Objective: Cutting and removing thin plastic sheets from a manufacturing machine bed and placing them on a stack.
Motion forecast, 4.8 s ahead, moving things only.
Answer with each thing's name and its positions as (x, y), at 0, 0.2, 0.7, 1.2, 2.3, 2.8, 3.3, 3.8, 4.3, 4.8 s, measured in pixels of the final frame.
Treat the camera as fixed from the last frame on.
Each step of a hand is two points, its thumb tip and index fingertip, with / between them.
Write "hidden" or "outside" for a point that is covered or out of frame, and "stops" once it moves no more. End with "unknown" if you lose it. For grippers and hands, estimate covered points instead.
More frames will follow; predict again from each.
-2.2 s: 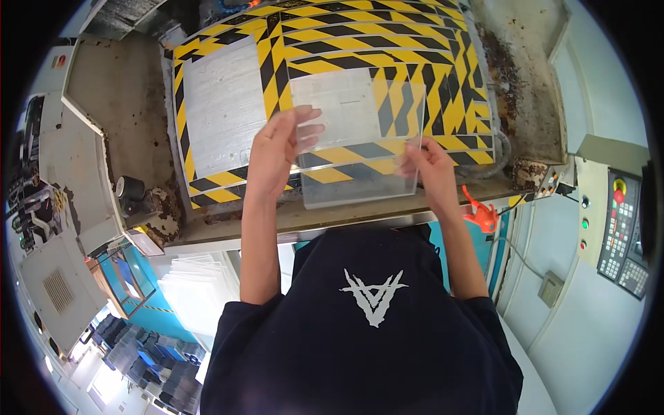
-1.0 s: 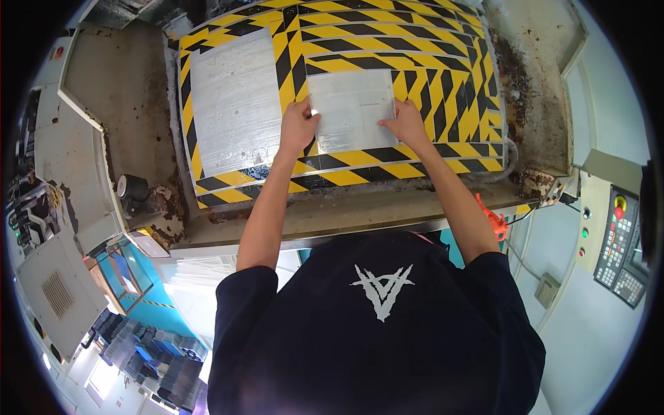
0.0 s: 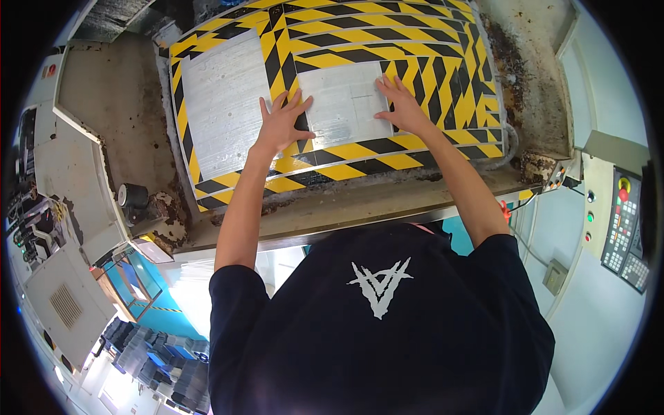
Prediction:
left hand: (312, 137)/(311, 99) (313, 139)/(310, 99) (310, 139)/(309, 101) (311, 137)/(310, 99) (314, 139)/(311, 100) (310, 139)/(309, 101) (306, 138)/(307, 99) (306, 138)/(306, 99) (311, 122)/(300, 113) (294, 124)/(296, 123)

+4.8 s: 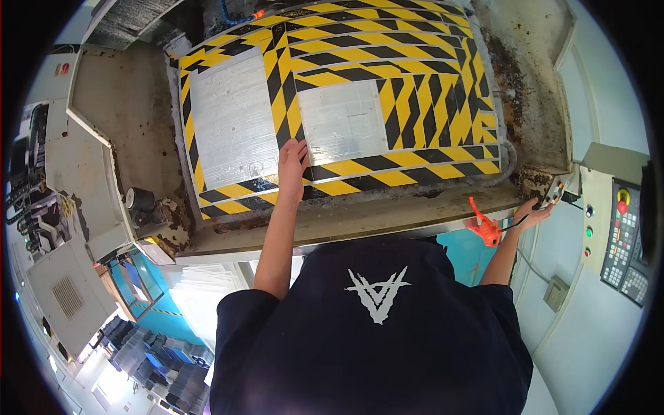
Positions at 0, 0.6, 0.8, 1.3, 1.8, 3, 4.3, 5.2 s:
left hand: (293, 141)/(296, 140) (294, 145)/(298, 141) (359, 178)/(352, 159) (383, 300)/(385, 295) (380, 363)/(364, 348) outside (238, 391)/(238, 390) (184, 356)/(183, 353)
right hand: (536, 197)/(552, 205) (540, 210)/(551, 208) (510, 211)/(493, 189) (549, 216)/(531, 225) (394, 333)/(383, 322) (357, 336)/(355, 326) (218, 393)/(220, 391) (136, 332)/(132, 324)

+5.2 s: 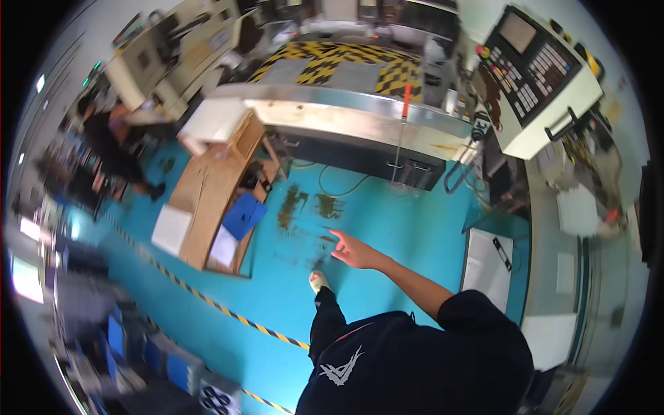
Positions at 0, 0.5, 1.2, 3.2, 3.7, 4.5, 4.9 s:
orange air blow gun: (407, 98) (407, 98) (317, 44) (322, 34) (358, 52) (374, 52) (352, 63)
left hand: (301, 385)/(298, 379) (203, 245)/(205, 246) (238, 95)/(241, 99) (250, 88)/(248, 95) stops
right hand: (331, 255)/(332, 234) (392, 124)/(411, 127) (322, 53)/(329, 62) (316, 34)/(326, 30) (352, 53)/(362, 51) (375, 58)/(386, 63) (350, 69)/(362, 76)

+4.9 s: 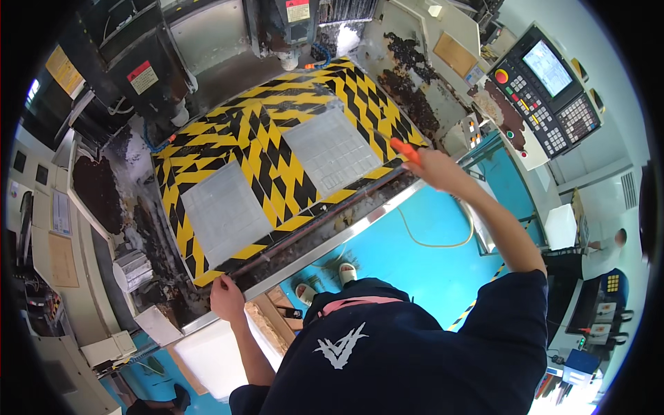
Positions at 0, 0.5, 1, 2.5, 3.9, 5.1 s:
orange air blow gun: (406, 151) (401, 152) (422, 117) (353, 115) (243, 191) (385, 139)
left hand: (225, 273)/(226, 281) (223, 273)/(225, 281) (222, 274)/(225, 283) (225, 273)/(226, 281) (227, 271)/(229, 280) (212, 263)/(207, 267)
right hand: (407, 164)/(424, 166) (398, 164)/(417, 168) (416, 126)/(431, 139) (348, 122)/(366, 135) (242, 206)/(267, 213) (381, 145)/(380, 161)

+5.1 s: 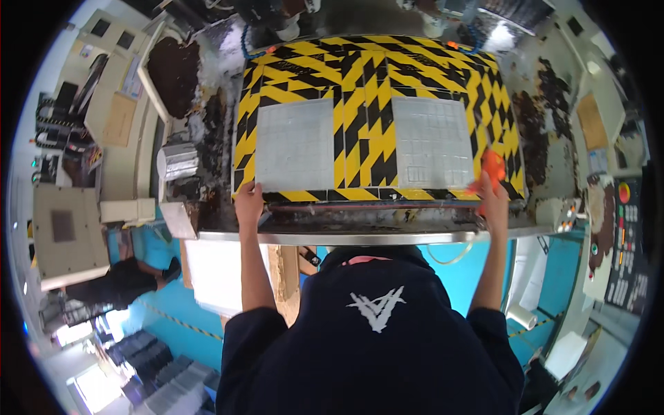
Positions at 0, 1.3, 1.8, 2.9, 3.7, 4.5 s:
orange air blow gun: (492, 168) (526, 211) (527, 210) (526, 213) (520, 214) (511, 220)
clear grid-cut plastic sheet: (295, 145) (295, 145) (296, 144) (296, 136) (400, 105) (441, 150)
left hand: (258, 185)/(253, 184) (256, 180)/(252, 185) (261, 177)/(252, 187) (251, 134)/(257, 134) (365, 104)/(367, 101) (407, 149)/(408, 147)
right hand: (485, 172)/(474, 185) (524, 211)/(511, 213) (525, 211)/(513, 213) (525, 212)/(513, 214) (517, 213)/(508, 213) (505, 219)/(501, 217)

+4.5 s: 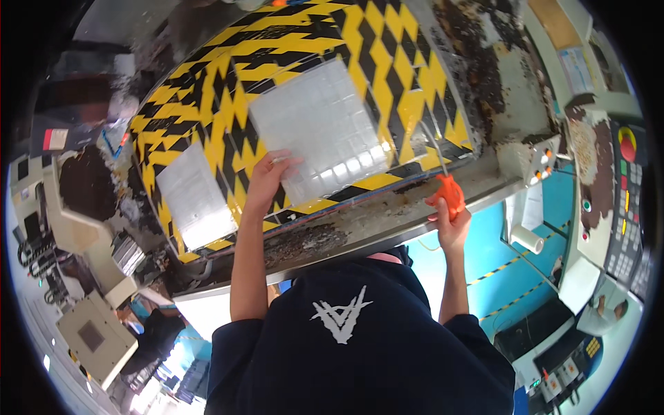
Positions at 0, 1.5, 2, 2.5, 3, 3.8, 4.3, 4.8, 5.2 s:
left hand: (286, 161)/(291, 153) (270, 156)/(267, 161) (268, 157)/(273, 160) (277, 153)/(276, 156) (284, 172)/(270, 168) (288, 155)/(285, 160) stops

